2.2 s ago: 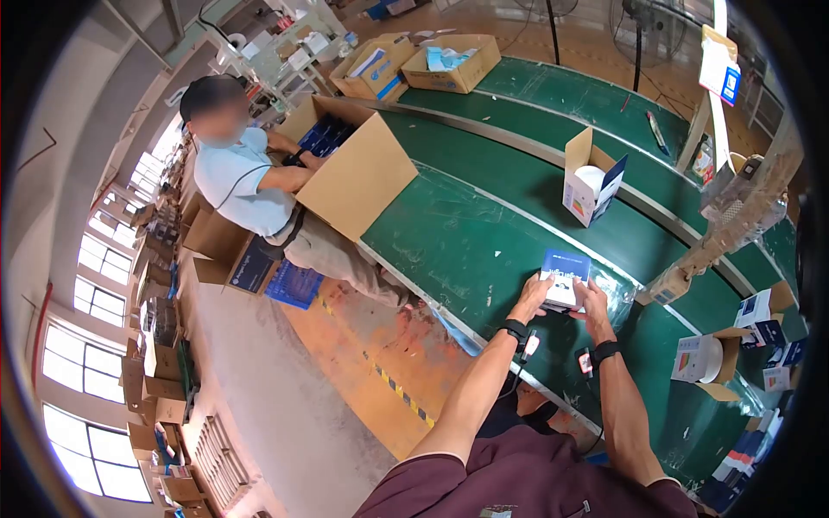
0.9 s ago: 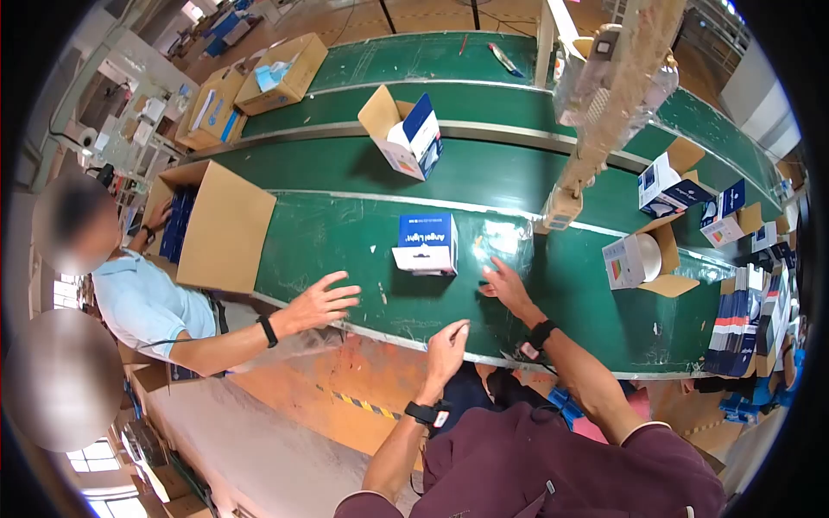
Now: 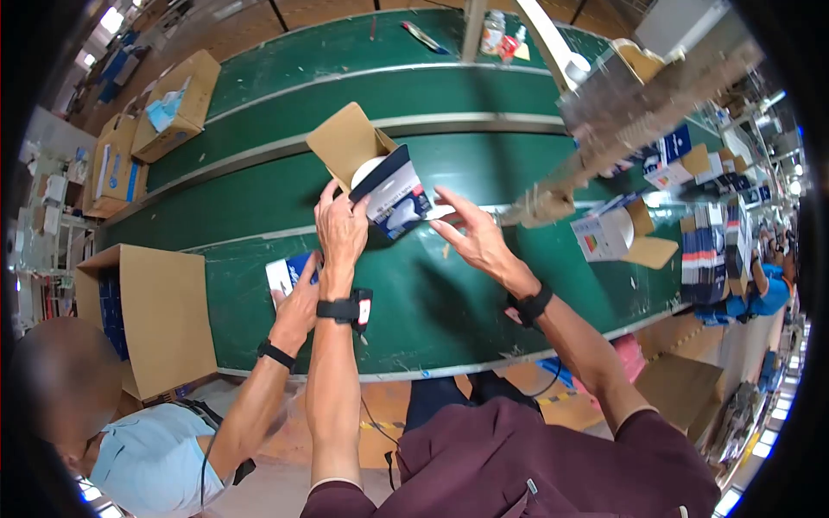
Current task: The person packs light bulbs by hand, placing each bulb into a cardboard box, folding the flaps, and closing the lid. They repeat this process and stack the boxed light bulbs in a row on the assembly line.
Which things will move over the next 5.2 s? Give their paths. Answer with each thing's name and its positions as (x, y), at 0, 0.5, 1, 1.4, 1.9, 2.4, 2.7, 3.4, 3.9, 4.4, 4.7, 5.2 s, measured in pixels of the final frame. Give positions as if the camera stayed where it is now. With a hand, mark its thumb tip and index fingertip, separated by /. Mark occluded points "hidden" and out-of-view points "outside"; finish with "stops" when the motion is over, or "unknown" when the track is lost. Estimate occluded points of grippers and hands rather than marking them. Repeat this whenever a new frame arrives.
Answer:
blue and white light bulb box: (383, 190) (476, 306) (465, 309) (453, 305) (440, 307) (430, 302) (430, 298) (419, 300) (413, 316) (412, 318) (414, 313) (418, 315)
left hand: (366, 201)/(365, 193) (448, 316)/(463, 294) (450, 282)/(456, 282) (444, 298)/(449, 292) (410, 247)/(400, 223) (425, 331)/(412, 299) (434, 330)/(431, 318) (430, 340)/(425, 327) (420, 341)/(422, 306) (418, 341)/(423, 316) (407, 342)/(386, 320) (402, 343)/(413, 327)
right hand: (436, 227)/(441, 187) (473, 296)/(479, 277) (457, 298)/(470, 275) (455, 302)/(468, 282) (460, 313)/(458, 298) (454, 321)/(441, 295) (454, 319)/(451, 311) (432, 300)/(429, 261) (420, 312)/(403, 293) (428, 344)/(398, 304) (429, 337)/(409, 327) (466, 326)/(436, 325)

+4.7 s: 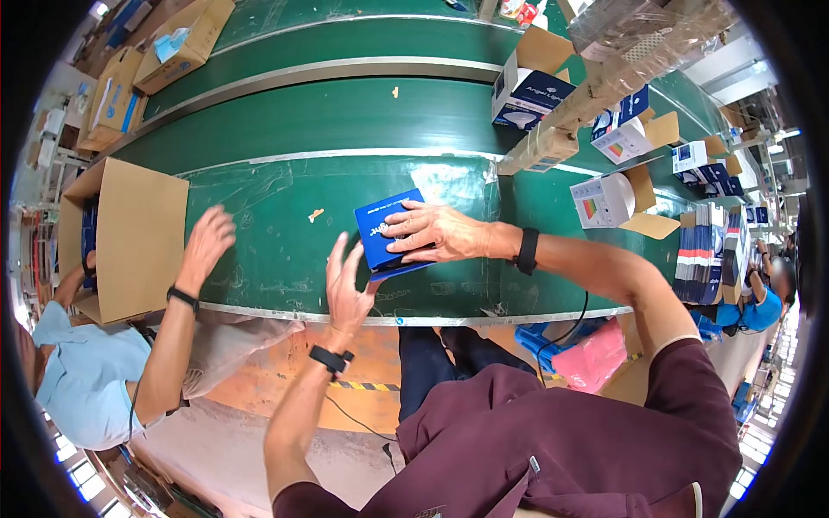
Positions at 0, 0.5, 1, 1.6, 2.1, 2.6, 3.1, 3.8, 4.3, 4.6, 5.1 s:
blue and white light bulb box: (395, 234) (397, 244) (408, 231) (405, 222) (334, 201) (309, 187) stops
blue and white light bulb box: (609, 202) (609, 202) (609, 202) (609, 202) (609, 202) (618, 199) (555, 222) (542, 215) (488, 216) (478, 207) (478, 216)
left hand: (384, 274)/(364, 245) (379, 277)/(392, 258) (410, 258)/(385, 237) (393, 231)/(366, 216) (347, 179)/(311, 160) (360, 165)/(330, 138) (581, 266)/(558, 204) (558, 243)/(541, 213) (506, 211)/(489, 207) (520, 232)/(508, 238) (526, 240)/(515, 245)
right hand: (409, 268)/(388, 254) (450, 264)/(418, 257) (430, 245)/(442, 214) (426, 226)/(425, 206) (395, 211)/(395, 207) (642, 225)/(651, 214) (594, 267)/(588, 256) (640, 209)/(626, 186) (537, 258)/(536, 244) (524, 241)/(533, 223) (520, 247)/(536, 225)

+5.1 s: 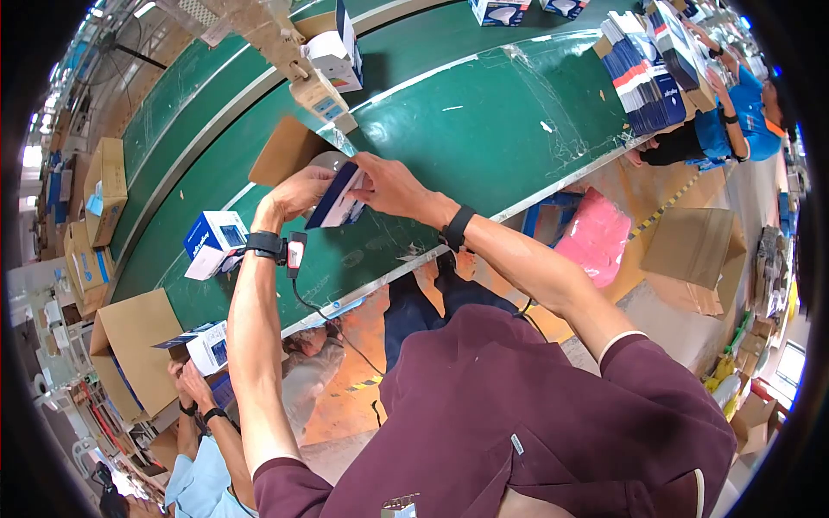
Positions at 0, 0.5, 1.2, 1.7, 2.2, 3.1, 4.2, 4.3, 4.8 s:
blue and white light bulb box: (330, 185) (329, 191) (316, 200) (315, 203) (316, 200) (310, 217) (315, 231) (316, 227) (314, 222)
left hand: (350, 184)/(351, 194) (338, 185)/(338, 183) (187, 159)/(167, 140) (330, 238)/(293, 197) (333, 245)/(322, 243) (326, 254)/(311, 221) (328, 262)/(309, 237) (330, 256)/(307, 234) (314, 244)/(292, 237)
right hand: (351, 193)/(353, 165) (349, 201)/(354, 179) (350, 215)/(344, 202) (343, 217)/(314, 189) (356, 217)/(360, 210) (284, 204)/(284, 193) (359, 227)/(328, 228) (365, 234)/(331, 228) (322, 220)/(322, 189)

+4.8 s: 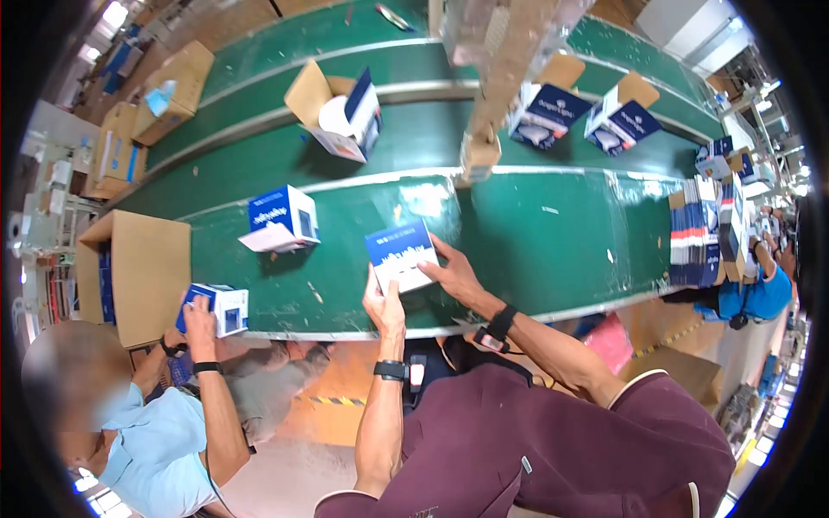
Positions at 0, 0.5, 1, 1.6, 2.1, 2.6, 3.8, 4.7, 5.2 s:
blue and white light bulb box: (403, 256) (367, 229) (290, 209) (273, 219) stops
blue and white light bulb box: (343, 120) (343, 120) (286, 109) (388, 222) (462, 295) (460, 297) (413, 260) (424, 283) (422, 279)
left hand: (396, 278)/(374, 259) (345, 244)/(330, 232) (283, 112)/(273, 118) (383, 205)/(387, 191) (398, 221)/(393, 209) (442, 281)/(439, 287) (337, 195)/(328, 163) (415, 306)/(411, 297) (401, 305)/(404, 301)
right hand: (420, 262)/(426, 231) (378, 221)/(382, 208) (287, 214)/(308, 203) (421, 259)/(423, 229) (451, 290)/(452, 267) (446, 284)/(450, 264) (433, 267)/(442, 228) (439, 292)/(444, 285) (427, 274)/(431, 237)

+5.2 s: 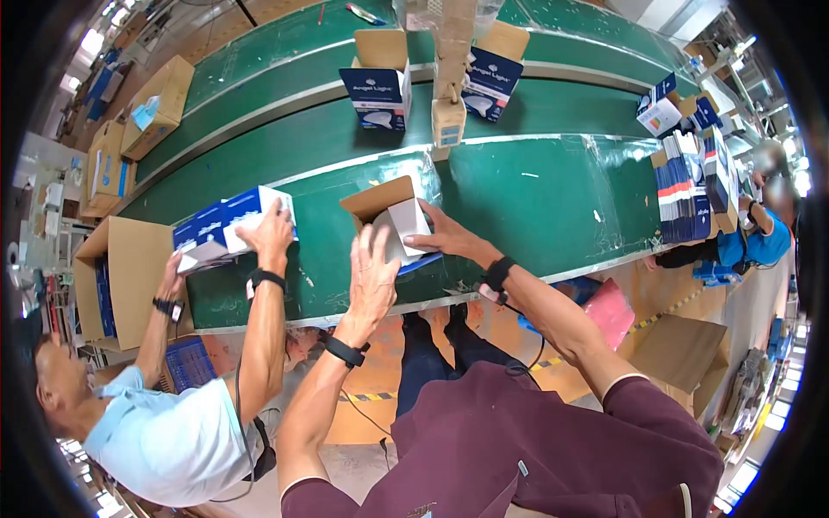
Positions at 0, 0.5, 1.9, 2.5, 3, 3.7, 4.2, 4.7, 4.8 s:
blue and white light bulb box: (399, 233) (392, 235) (395, 245) (397, 250) (394, 242) (380, 236) (299, 221) (270, 222) (270, 222)
blue and white light bulb box: (378, 92) (378, 92) (378, 92) (378, 92) (378, 92) (378, 92) (378, 92) (217, 75) (226, 76)
blue and white light bulb box: (491, 80) (491, 80) (491, 80) (491, 80) (491, 80) (491, 80) (491, 80) (381, 98) (380, 100)
left hand: (387, 273)/(390, 268) (381, 278)/(401, 247) (388, 281)/(387, 256) (376, 275)/(392, 260) (386, 264)/(372, 251) (361, 224)/(342, 213) (284, 215)/(264, 204) (247, 127)/(233, 112) (254, 123)/(252, 114)
right hand: (409, 238)/(412, 206) (410, 228)/(413, 197) (443, 263)/(412, 252) (434, 273)/(410, 261) (413, 244)/(423, 227) (393, 233)/(402, 216) (308, 221)/(321, 203) (356, 94)/(356, 76) (364, 107)/(358, 98)

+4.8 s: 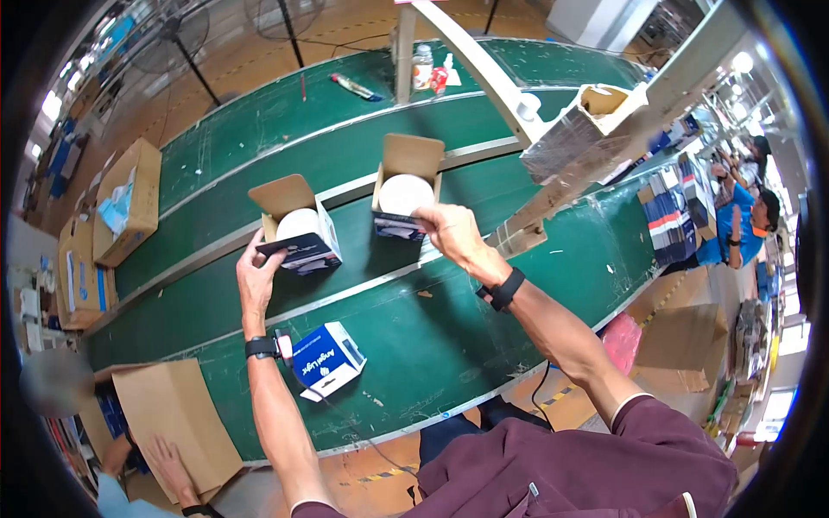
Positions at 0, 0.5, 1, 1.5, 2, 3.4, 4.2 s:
blue and white light bulb box: (299, 236) (358, 270) (495, 330) (512, 339) (479, 329) (514, 332) (478, 361)
blue and white light bulb box: (405, 199) (496, 310) (589, 253) (582, 251) stops
left hand: (284, 253)/(275, 239) (344, 287)/(322, 261) (515, 367)/(502, 357) (542, 362)/(526, 370) (481, 327)/(478, 333) (516, 373)/(491, 353) (521, 390)/(511, 374)
right hand: (428, 231)/(420, 221) (568, 332)/(555, 320) (645, 274)/(645, 265) (540, 351)/(546, 312) (524, 343)/(525, 319) (539, 394)/(531, 389) (528, 382)/(523, 371)

